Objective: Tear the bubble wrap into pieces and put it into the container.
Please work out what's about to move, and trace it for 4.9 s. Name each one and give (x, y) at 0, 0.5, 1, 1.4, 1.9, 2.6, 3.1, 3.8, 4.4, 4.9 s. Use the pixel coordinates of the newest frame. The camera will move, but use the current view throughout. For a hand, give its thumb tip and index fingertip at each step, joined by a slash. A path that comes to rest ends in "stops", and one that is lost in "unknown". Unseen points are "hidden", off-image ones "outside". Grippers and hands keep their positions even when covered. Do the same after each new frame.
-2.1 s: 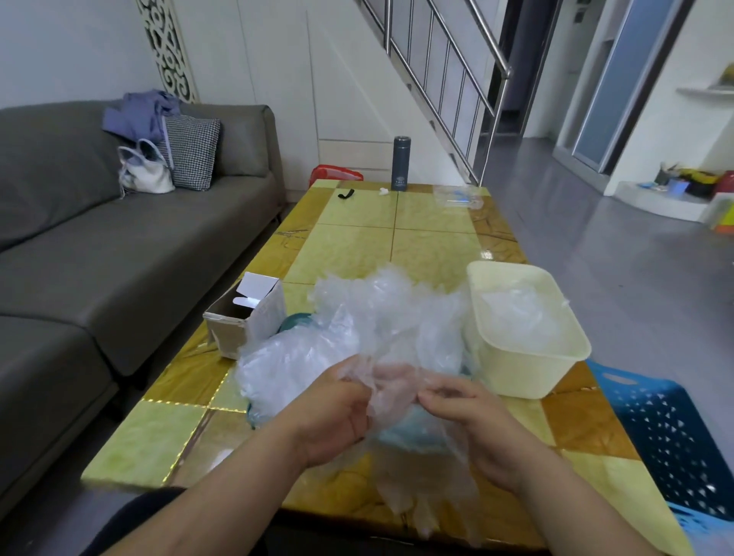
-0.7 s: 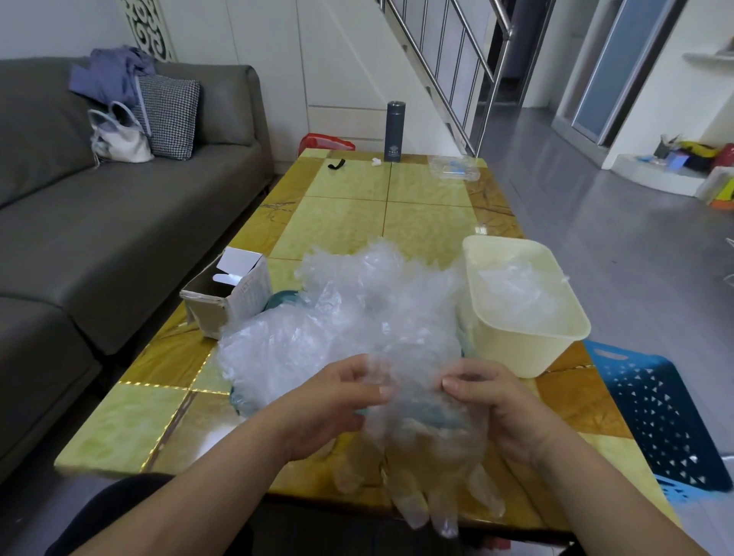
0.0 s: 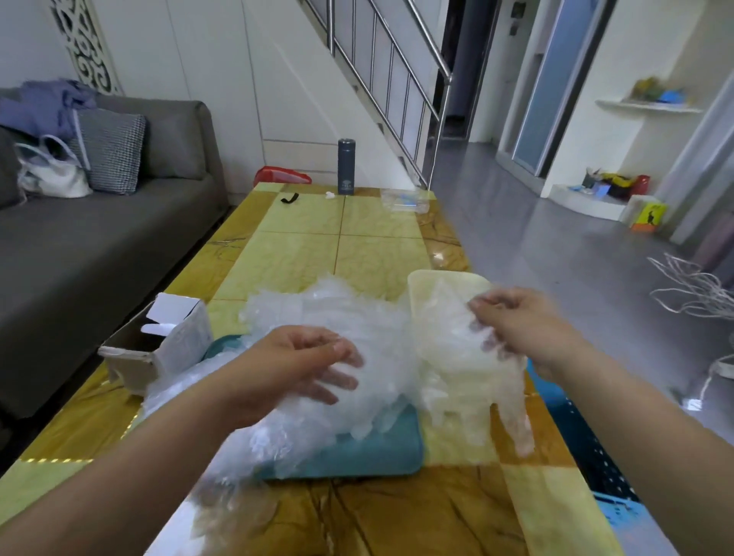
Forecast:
clear plastic glove: (350, 378) (427, 303) (467, 323) (450, 339) hidden hidden hidden hidden hidden hidden
clear plastic glove: hidden hidden hidden hidden hidden (327, 373) (326, 397) (349, 430) (368, 407) (369, 438)
clear plastic glove: hidden hidden hidden hidden hidden (306, 380) (299, 400) (320, 438) (314, 421) (313, 442)
left hand: (344, 346)/(356, 357) (399, 280)/(409, 289) (442, 304)/(447, 314) (452, 305)/(450, 281) (364, 405)/(365, 380) (310, 357)/(301, 351) (290, 359)/(289, 353) (337, 403)/(327, 399) (293, 395)/(303, 388) (290, 413)/(304, 401)
right hand: (472, 302)/(472, 308) (457, 286)/(449, 291) (501, 295)/(490, 289) (451, 346)/(444, 331) (461, 344)/(444, 332) (353, 363)/(345, 355) (329, 396)/(322, 377) (339, 367)/(334, 385) (376, 393)/(366, 382) (366, 402)/(368, 413)

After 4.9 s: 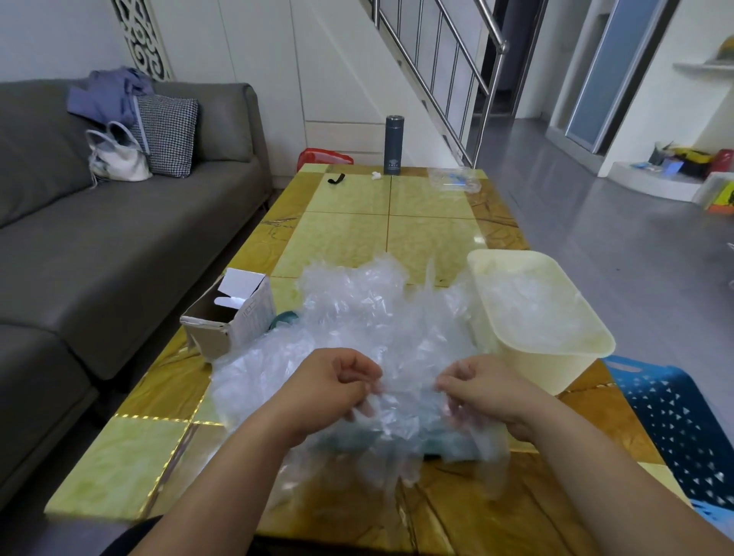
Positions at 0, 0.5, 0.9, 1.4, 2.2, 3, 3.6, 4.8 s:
clear plastic glove: (442, 418) (447, 378) (533, 306) (541, 321) hidden hidden hidden hidden
clear plastic glove: (384, 418) (383, 409) (455, 356) (495, 288) (515, 311) hidden hidden hidden
clear plastic glove: hidden hidden hidden hidden hidden (430, 351) (427, 419) (441, 450)
clear plastic glove: hidden hidden hidden hidden hidden hidden (405, 413) (421, 442)
left hand: (362, 389)/(375, 378) (386, 360)/(389, 352) (473, 293)/(475, 296) (509, 227)/(506, 227) (510, 262)/(507, 250) (418, 340)/(417, 327) (397, 365)/(408, 389) (408, 423)/(398, 416)
right hand: (437, 383)/(437, 394) (440, 333)/(431, 350) (554, 244)/(546, 262) (524, 270)/(527, 261) (506, 315)/(499, 292) (486, 296)/(464, 283) (431, 353)/(429, 344) (507, 361)/(522, 336)

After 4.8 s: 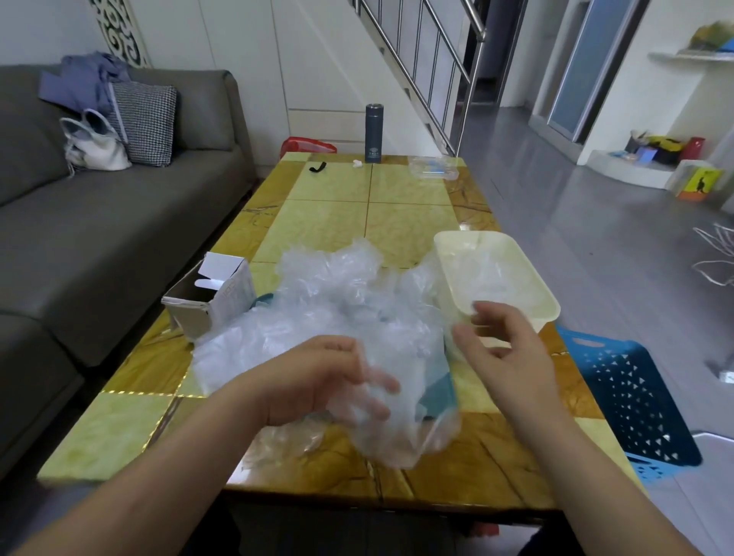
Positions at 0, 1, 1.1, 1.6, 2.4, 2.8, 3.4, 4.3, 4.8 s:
clear plastic glove: (396, 401) (435, 439) (425, 435) (436, 441) (501, 309) (489, 293) hidden hidden hidden
clear plastic glove: (378, 395) (384, 379) (380, 381) (383, 393) (391, 346) (431, 287) (495, 296) hidden hidden
clear plastic glove: hidden hidden hidden hidden hidden hidden hidden (403, 337) (370, 329)
left hand: (368, 380)/(358, 374) (367, 369)/(370, 377) (367, 368)/(371, 373) (367, 393)/(363, 382) (401, 296)/(409, 302) (422, 235)/(434, 236) (482, 247)/(484, 247) (407, 354)/(396, 337) (354, 319)/(358, 320)
right hand: (455, 325)/(471, 304) (422, 395)/(425, 404) (418, 381)/(416, 382) (429, 403)/(428, 405) (506, 230)/(503, 242) (475, 238)/(483, 247) (499, 261)/(491, 255) (453, 273)/(452, 257) (399, 296)/(395, 285)

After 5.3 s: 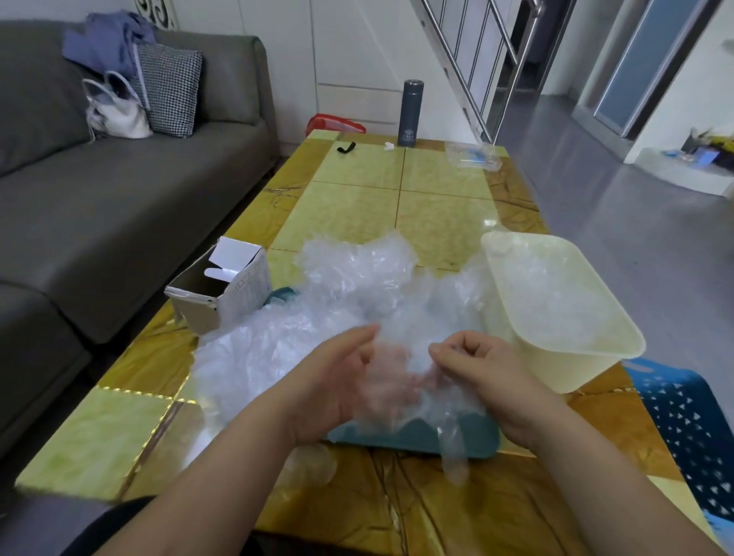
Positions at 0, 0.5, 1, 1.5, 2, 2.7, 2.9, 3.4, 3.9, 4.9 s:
clear plastic glove: (413, 384) (376, 392) (406, 420) (386, 473) (391, 426) (381, 495) (380, 499) (392, 440) (459, 391) (538, 326)
clear plastic glove: hidden hidden hidden hidden hidden (308, 455) (302, 455) (359, 427) (424, 382) (475, 306)
left hand: (388, 338)/(407, 371) (346, 356)/(353, 344) (374, 342)/(372, 356) (302, 435)/(303, 410) (321, 427)/(309, 411) (285, 448)/(282, 441) (280, 421)/(289, 425) (380, 382)/(388, 372) (413, 322)/(429, 328) (458, 270)/(481, 288)
right hand: (428, 351)/(435, 364) (427, 370)/(432, 386) (403, 386)/(407, 395) (381, 411)/(392, 423) (407, 375)/(398, 382) (354, 452)/(352, 461) (357, 457)/(351, 469) (391, 402)/(382, 396) (464, 344)/(461, 349) (532, 296)/(535, 303)

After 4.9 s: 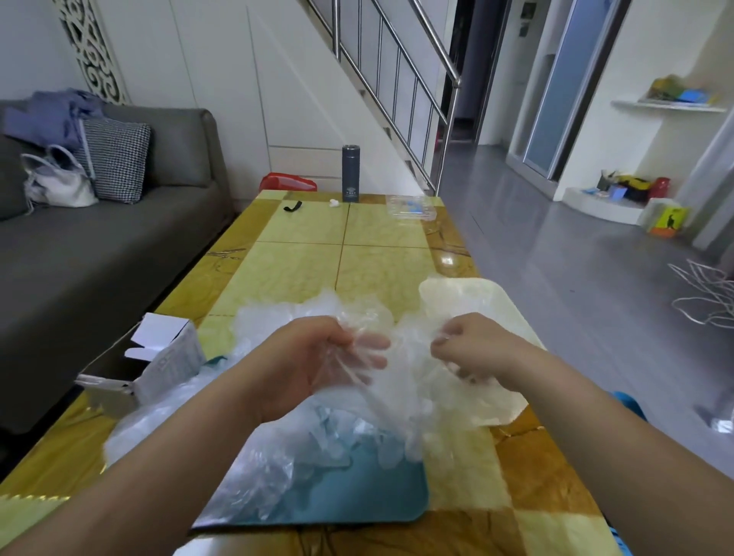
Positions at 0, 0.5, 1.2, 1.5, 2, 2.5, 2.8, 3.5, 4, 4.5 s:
cream plastic container: (479, 350) (479, 350) (479, 350) (484, 379) (501, 352) (509, 351) (491, 362) (470, 372) stops
clear plastic glove: (447, 378) (468, 359) hidden hidden hidden hidden hidden hidden hidden hidden
clear plastic glove: (373, 373) (368, 376) (476, 375) (473, 357) hidden hidden hidden hidden hidden hidden
clear plastic glove: hidden hidden hidden hidden hidden hidden hidden (352, 397) (338, 415) (342, 437)
clear plastic glove: hidden hidden hidden hidden hidden hidden hidden hidden (319, 422) (312, 439)
left hand: (352, 341)/(383, 352) (359, 303)/(417, 326) (470, 331)/(468, 327) (478, 331)/(471, 303) (410, 361)/(410, 361) (416, 417)/(423, 414) (352, 396)/(359, 397) (349, 419)/(335, 421) (329, 397)/(318, 409) (312, 371)/(297, 416)
right hand: (439, 350)/(444, 356) (470, 324)/(475, 327) (509, 320)/(504, 300) (428, 432)/(436, 361) (465, 344)/(470, 354) (477, 358)/(483, 372) (452, 383)/(465, 401) (354, 417)/(367, 380) (350, 392)/(358, 394) (368, 390)/(366, 406)

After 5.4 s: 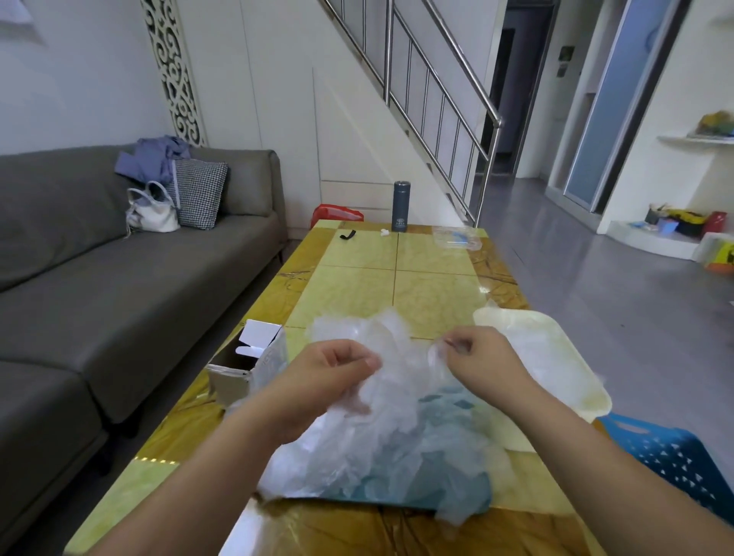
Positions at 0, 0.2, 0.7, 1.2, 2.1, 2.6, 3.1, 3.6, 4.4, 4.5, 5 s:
clear plastic glove: (442, 418) (459, 412) (452, 426) (432, 403) (478, 341) (538, 357) hidden hidden hidden hidden hidden
clear plastic glove: (378, 413) (395, 429) (400, 431) (386, 420) (388, 369) (459, 372) (549, 348) (535, 379) hidden hidden hidden
left hand: (377, 368)/(376, 373) (399, 400)/(386, 403) (404, 391)/(399, 394) (379, 379)/(376, 383) (385, 312)/(382, 321) (470, 318)/(470, 322) (516, 303)/(523, 301) (532, 339)/(533, 334) (429, 392)/(434, 377) (415, 407)/(419, 375) (426, 461)/(420, 442)
right hand: (442, 344)/(445, 362) (434, 342)/(437, 350) (428, 367)/(434, 383) (422, 415)/(410, 365) (482, 311)/(482, 317) (545, 311)/(558, 329) (542, 332)/(547, 319) (562, 339)/(548, 320) (507, 363)/(503, 350) (512, 347)/(500, 340) (464, 458)/(456, 452)

